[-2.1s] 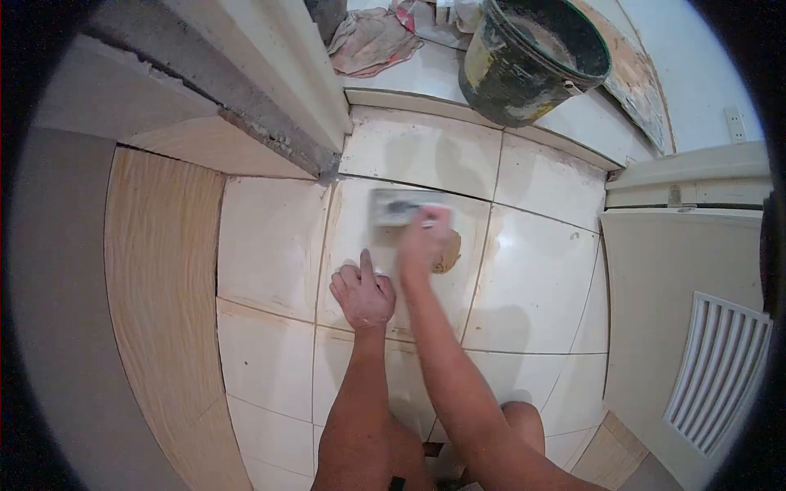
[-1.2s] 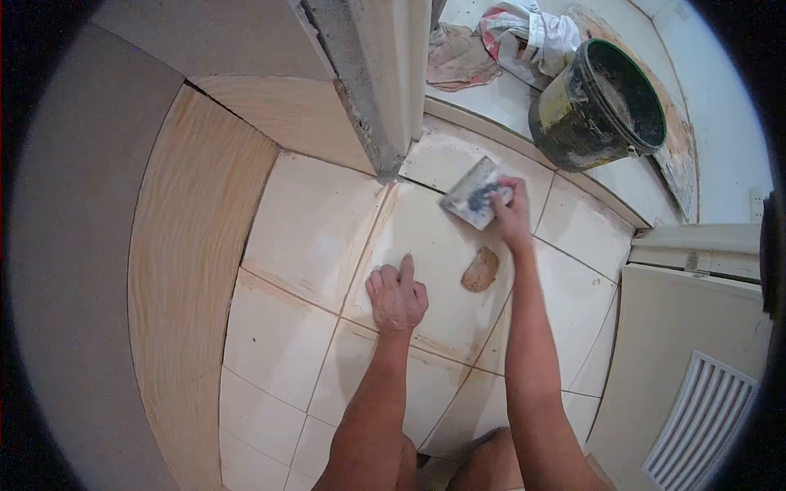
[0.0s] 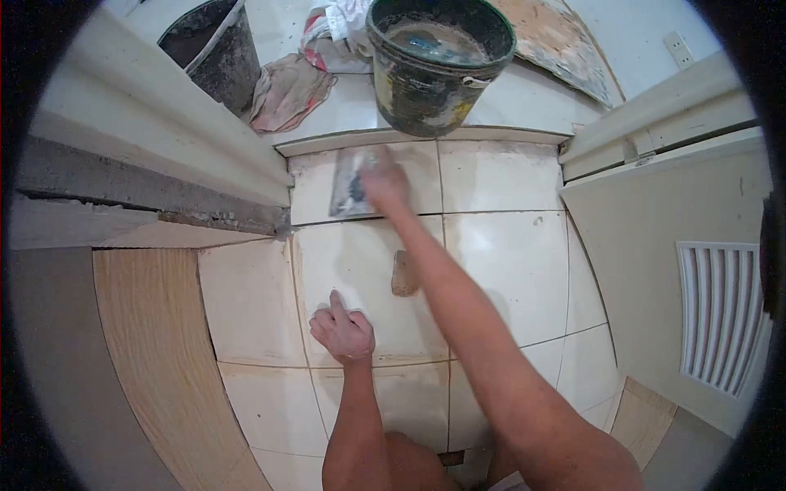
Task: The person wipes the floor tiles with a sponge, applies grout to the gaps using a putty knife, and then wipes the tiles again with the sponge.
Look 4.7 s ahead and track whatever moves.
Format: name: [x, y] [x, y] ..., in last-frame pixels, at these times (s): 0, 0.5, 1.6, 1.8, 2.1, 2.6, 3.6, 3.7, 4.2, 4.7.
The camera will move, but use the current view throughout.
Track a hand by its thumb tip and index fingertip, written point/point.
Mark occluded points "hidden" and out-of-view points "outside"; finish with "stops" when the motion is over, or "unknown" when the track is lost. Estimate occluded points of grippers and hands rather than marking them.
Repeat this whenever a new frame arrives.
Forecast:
wide metal putty knife: [357, 182] [509, 173] [531, 160] [547, 162] [491, 156] [483, 149] [482, 154] [486, 170] [501, 262] [332, 199]
left hand: [350, 314]/[334, 293] [351, 315]/[335, 295] [349, 316]/[336, 295] [350, 315]/[334, 294] [350, 316]/[334, 295] [349, 315]/[332, 295] [351, 314]/[333, 294] [351, 314]/[333, 294] [461, 303]/[457, 292] [327, 205]/[334, 203]
right hand: [364, 166]/[382, 151] [498, 174]/[514, 171] [551, 162]/[552, 172] [565, 164]/[563, 172] [509, 149]/[513, 153] [501, 139]/[512, 146] [497, 145]/[513, 147] [500, 165]/[511, 165] [515, 273]/[514, 268] [525, 281]/[536, 273]

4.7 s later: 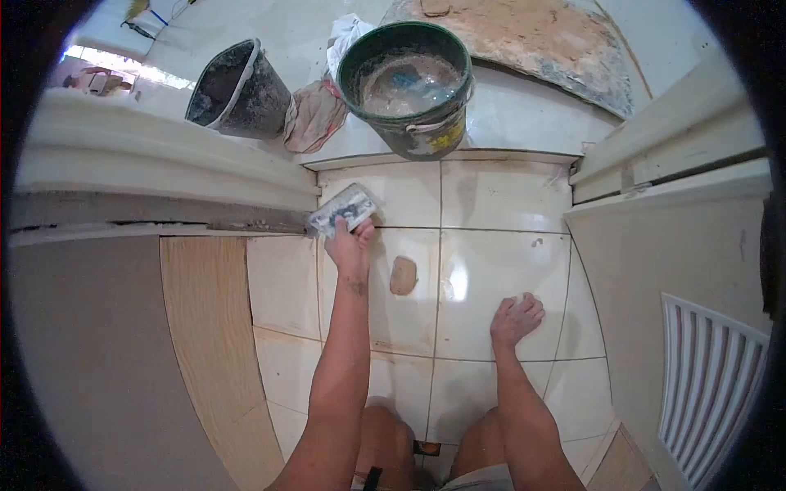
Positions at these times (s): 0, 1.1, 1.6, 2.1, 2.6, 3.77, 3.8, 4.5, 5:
wide metal putty knife: [343, 211] [453, 187] [467, 208] [468, 184] [484, 203] [504, 192] [511, 201] [411, 191] [322, 181]
left hand: [337, 217]/[346, 214] [451, 198]/[449, 199] [467, 213]/[464, 209] [471, 178]/[473, 178] [483, 189]/[478, 186] [497, 185]/[487, 180] [500, 188]/[489, 183] [410, 198]/[409, 181] [332, 194]/[327, 194]

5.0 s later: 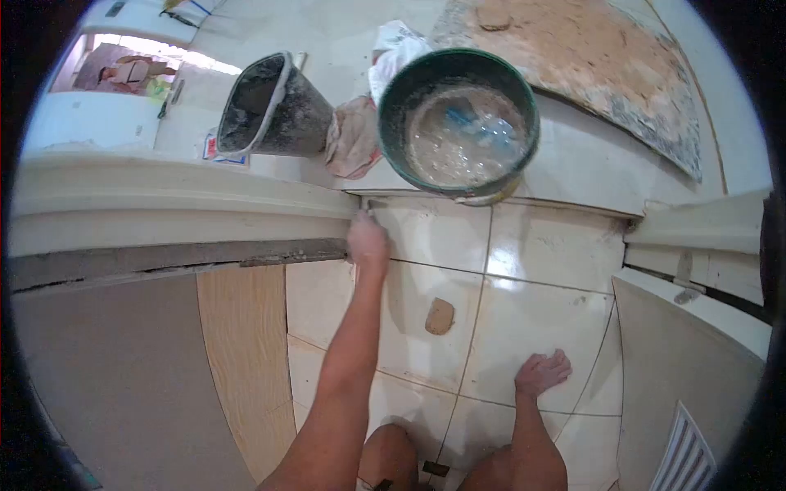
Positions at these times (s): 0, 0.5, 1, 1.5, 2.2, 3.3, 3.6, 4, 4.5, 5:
wide metal putty knife: [365, 209] [420, 212] [365, 213] [411, 212] [482, 231] [593, 239] [585, 240] [587, 235] [594, 240] [579, 241]
left hand: [374, 224]/[369, 223] [421, 231]/[416, 219] [369, 226]/[365, 228] [415, 218]/[417, 215] [487, 248]/[483, 244] [606, 247]/[615, 234] [595, 257]/[605, 240] [609, 247]/[617, 230] [608, 256]/[615, 244] [574, 267]/[594, 253]

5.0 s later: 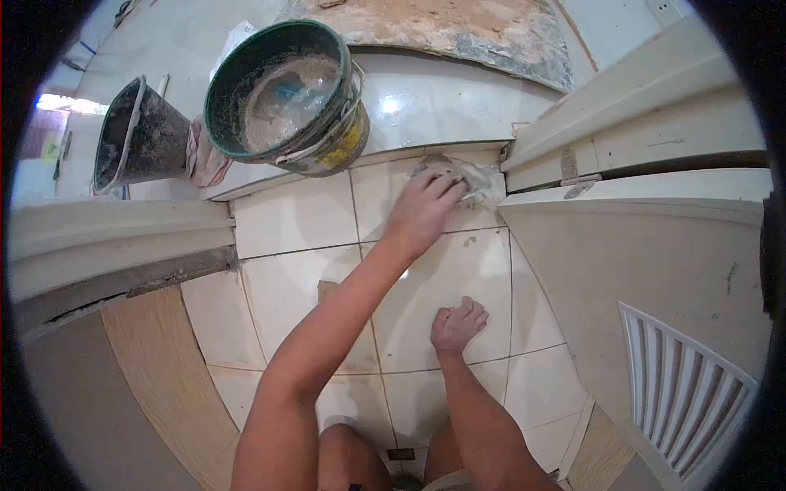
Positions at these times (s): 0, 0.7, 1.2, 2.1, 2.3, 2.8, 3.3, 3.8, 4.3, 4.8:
wide metal putty knife: [442, 178] [473, 182] [409, 194] [315, 197] [271, 202] [217, 216] [219, 211] [228, 206] [269, 209] [285, 213]
left hand: [445, 205]/[462, 185] [469, 193]/[484, 175] [404, 213]/[430, 193] [315, 215]/[317, 188] [269, 217]/[274, 193] [222, 222]/[220, 216] [222, 225]/[216, 223] [232, 214]/[228, 216] [275, 224]/[274, 201] [281, 230]/[280, 211]

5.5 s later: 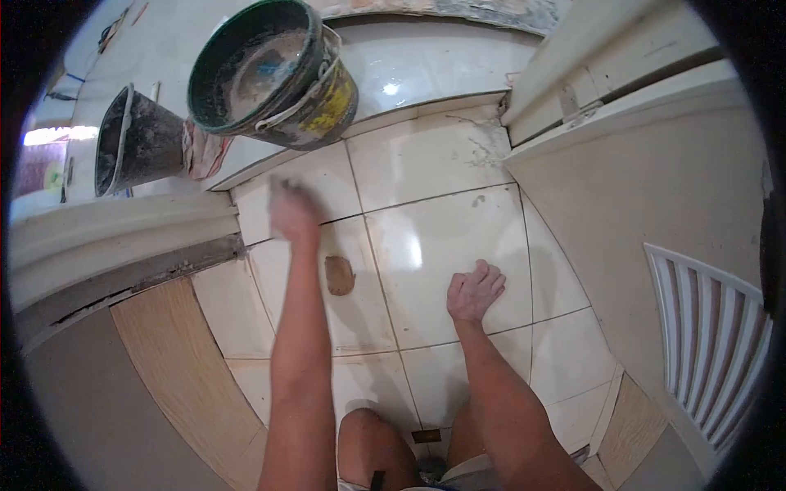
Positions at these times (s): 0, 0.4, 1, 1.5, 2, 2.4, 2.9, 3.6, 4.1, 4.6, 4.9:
wide metal putty knife: [281, 190] [422, 148] [420, 179] [407, 216] [499, 214] [370, 234] [391, 313] [400, 264] [401, 222] [498, 211] [401, 223]
left hand: [295, 187]/[286, 184] [450, 156]/[452, 136] [436, 203]/[444, 181] [417, 235]/[424, 210] [526, 240]/[529, 233] [380, 252]/[386, 227] [377, 319]/[367, 311] [304, 319]/[284, 315] [309, 313]/[289, 309] stops
right hand: [466, 274]/[482, 261] [463, 275]/[478, 263] [464, 275]/[481, 259] [465, 275]/[480, 262] [454, 273]/[474, 263] [462, 275]/[478, 262] [466, 276]/[480, 260] [421, 281]/[411, 269] [430, 229]/[418, 223] [527, 217]/[517, 208] [431, 228]/[415, 222]

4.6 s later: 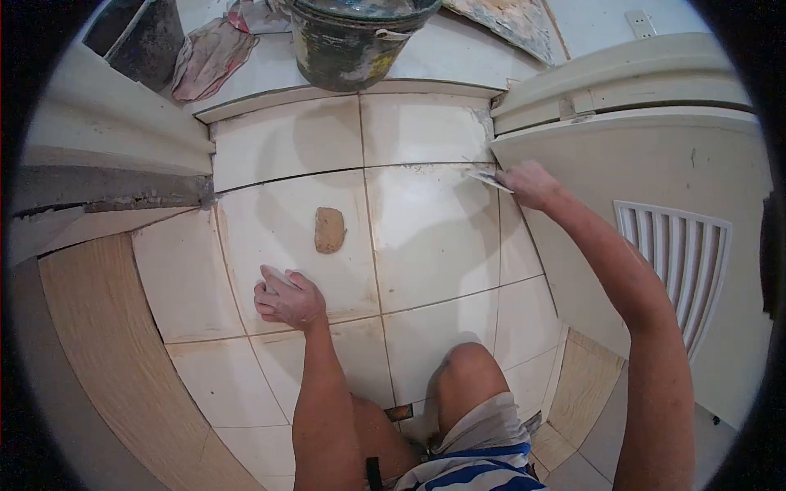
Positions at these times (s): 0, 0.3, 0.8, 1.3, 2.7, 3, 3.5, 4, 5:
wide metal putty knife: [489, 180] [413, 177] [484, 179] [439, 165] [473, 230] [419, 254] [455, 197] [427, 192] [451, 196]
left hand: [288, 274]/[263, 270] [288, 275]/[263, 270] [288, 275]/[263, 269] [288, 275]/[263, 269] [284, 272]/[256, 275] [432, 275]/[425, 270] [449, 209]/[455, 189] [417, 217]/[428, 195] [438, 213]/[451, 195]
right hand: [514, 187]/[505, 180] [441, 184]/[428, 177] [507, 188]/[497, 177] [461, 169]/[451, 161] [483, 256]/[491, 236] [430, 283]/[435, 258] [512, 277]/[524, 276] stops

